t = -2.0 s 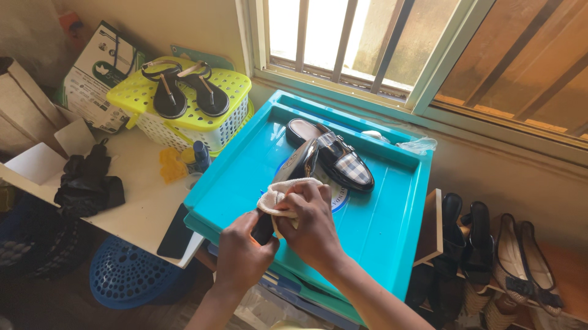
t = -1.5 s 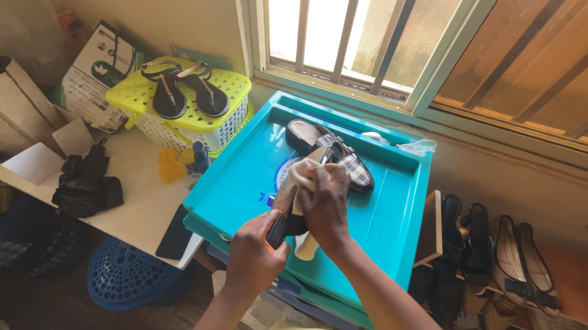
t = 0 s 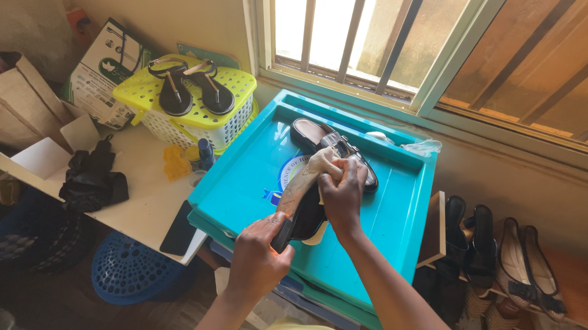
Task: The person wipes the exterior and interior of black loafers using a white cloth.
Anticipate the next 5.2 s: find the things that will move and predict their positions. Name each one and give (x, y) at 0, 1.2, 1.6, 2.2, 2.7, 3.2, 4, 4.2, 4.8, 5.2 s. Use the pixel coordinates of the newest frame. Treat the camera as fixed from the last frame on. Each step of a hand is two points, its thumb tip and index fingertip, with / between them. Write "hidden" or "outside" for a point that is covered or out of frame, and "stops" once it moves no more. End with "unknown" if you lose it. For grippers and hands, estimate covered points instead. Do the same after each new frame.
black plaid loafer: (305, 204) (310, 203) (314, 206) (319, 201) (318, 204) (307, 212) (292, 214) (294, 219) (284, 202) (277, 189)
white cloth: (322, 167) (333, 164) (343, 184) (347, 195) (346, 195) (336, 175) (304, 170) (314, 161) (316, 181) (302, 211)
left hand: (288, 246)/(282, 213) (292, 247)/(286, 215) (291, 252)/(287, 221) (285, 254)/(290, 227) (284, 257)/(290, 231) (281, 257)/(287, 231) (270, 253)/(279, 237) (272, 258)/(282, 243) (270, 238)/(271, 219) (260, 227)/(259, 206)
right hand: (324, 174)/(333, 165) (335, 171)/(345, 162) (350, 164)/(350, 158) (362, 158)/(353, 154) (363, 158)/(351, 153) (345, 164)/(346, 144) (307, 182)/(303, 166) (320, 166)/(319, 154) (319, 174)/(311, 165) (309, 187)/(303, 180)

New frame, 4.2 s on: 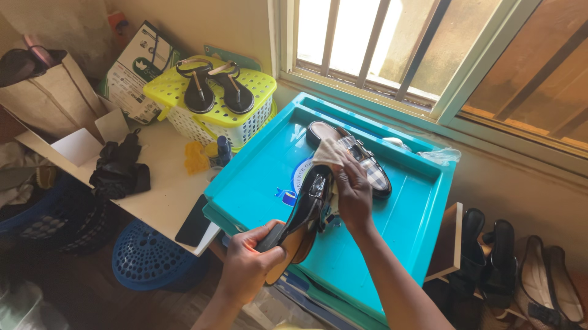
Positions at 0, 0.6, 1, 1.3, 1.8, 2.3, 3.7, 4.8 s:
black plaid loafer: (305, 215) (296, 198) (290, 186) (294, 188) (296, 191) (292, 188) (298, 196) (293, 177)
white cloth: (329, 160) (330, 181) (314, 209) (321, 211) (323, 214) (319, 221) (321, 234) (285, 217)
left hand: (281, 251)/(291, 238) (281, 232)/(283, 214) (271, 220)/(272, 200) (275, 224)/(275, 205) (276, 230)/(277, 208) (274, 229)/(273, 206) (279, 234)/(279, 211) (242, 195)/(275, 202)
right hand: (335, 166)/(334, 154) (333, 175)/(326, 165) (322, 186)/(317, 179) (327, 188)/(326, 178) (333, 185)/(328, 181) (333, 192)/(323, 188) (327, 202)/(321, 194) (278, 245)/(281, 216)

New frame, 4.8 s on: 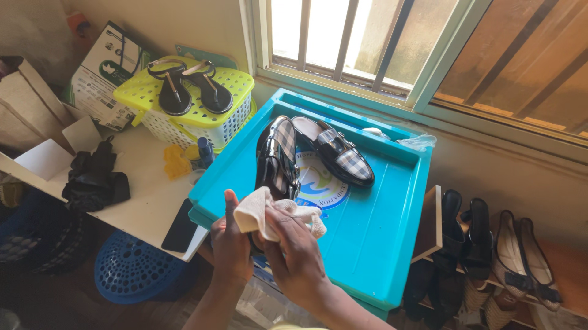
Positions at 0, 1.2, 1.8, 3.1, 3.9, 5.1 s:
black plaid loafer: (277, 172) (242, 171) (272, 182) (256, 201) (216, 193) (229, 198)
white cloth: (271, 213) (266, 249) (288, 267) (304, 277) (278, 232) (296, 222)
left hand: (226, 195)/(260, 200) (202, 189)/(224, 189) (263, 215)/(260, 200) (203, 162)/(236, 152) (164, 182)/(184, 168) (175, 191)/(203, 180)
right hand: (266, 241)/(267, 212) (275, 248)/(267, 228) (281, 215)/(281, 216) (299, 215)/(292, 210) (293, 227)/(287, 210) (304, 213)/(309, 191)

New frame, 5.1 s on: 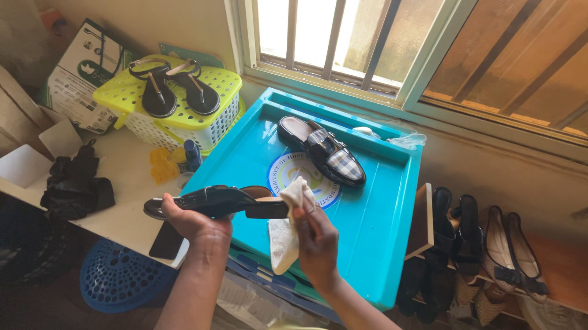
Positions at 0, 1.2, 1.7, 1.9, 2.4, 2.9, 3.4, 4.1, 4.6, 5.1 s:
black plaid loafer: (219, 202) (233, 208) (240, 212) (242, 216) (247, 218) (249, 220) (235, 213) (233, 217) (232, 218) (241, 213)
white cloth: (288, 225) (284, 252) (283, 229) (287, 210) (289, 213) (295, 219) (295, 225) (278, 221) (282, 228) (267, 216)
left hand: (162, 196)/(191, 183) (170, 192)/(200, 173) (177, 186)/(207, 167) (180, 187)/(211, 169) (187, 186)/(222, 169) (191, 185)/(230, 168) (175, 182)/(217, 163) (175, 186)/(216, 169) (175, 185)/(213, 167) (204, 184)/(229, 170)
right hand: (296, 215)/(300, 192) (305, 203)/(288, 200) (301, 209)/(283, 208) (301, 210)/(283, 212) (301, 212)/(285, 214) (301, 211)/(284, 212) (300, 215)/(287, 214) (279, 233)/(276, 219) (283, 239)/(281, 225) (284, 231)/(272, 208)

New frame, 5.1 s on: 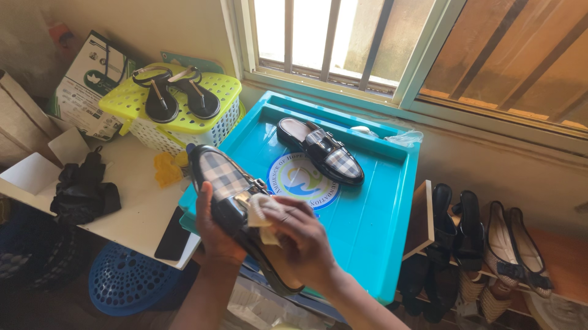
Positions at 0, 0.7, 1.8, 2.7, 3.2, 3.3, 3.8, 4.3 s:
black plaid loafer: (239, 214) (243, 196) (257, 214) (265, 212) (276, 226) (273, 228) (271, 233) (275, 232)
white cloth: (263, 215) (273, 217) (258, 190) (328, 193) (271, 175) (260, 183) (260, 176) (282, 161)
left hand: (201, 186)/(227, 172) (218, 187)/(247, 185) (234, 171)/(257, 179) (231, 164)/(271, 173) (236, 172)/(279, 172) (226, 172)/(274, 173) (227, 177)/(278, 176) (243, 179)/(284, 197)
right hand: (280, 230)/(267, 208) (259, 246)/(236, 230) (267, 209)/(258, 188) (340, 165)/(347, 148) (282, 189)/(274, 170) (273, 198)/(262, 183) (283, 184)/(264, 171) (280, 168)/(272, 152)

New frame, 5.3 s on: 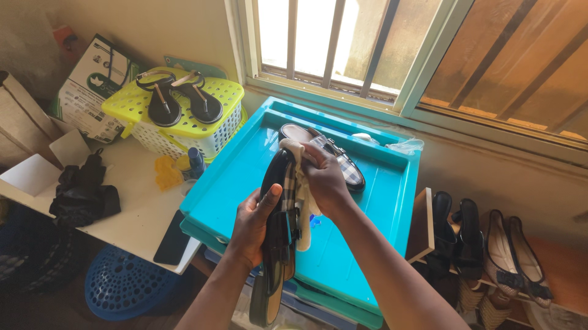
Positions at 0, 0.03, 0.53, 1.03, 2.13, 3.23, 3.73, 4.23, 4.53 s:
black plaid loafer: (279, 229) (279, 229) (273, 224) (232, 194) (277, 211) (279, 200) (266, 184) (266, 199) (251, 179)
white cloth: (299, 183) (299, 183) (307, 205) (303, 226) (341, 220) (322, 168) (272, 201) (275, 190) (265, 218)
left hand: (275, 188)/(284, 194) (276, 187)/(285, 193) (257, 176)/(279, 180) (172, 163)/(203, 139) (206, 176)/(243, 194) (266, 183)/(286, 191) (253, 181)/(278, 183) (253, 184)/(274, 185) (235, 173)/(249, 174)
right hand: (300, 160)/(292, 145) (299, 159)/(293, 147) (302, 182)/(294, 171) (311, 193)/(297, 201) (347, 171)/(331, 171) (326, 156)/(325, 142) (280, 218)/(272, 190) (284, 204)/(279, 176) (281, 237)/(255, 217)

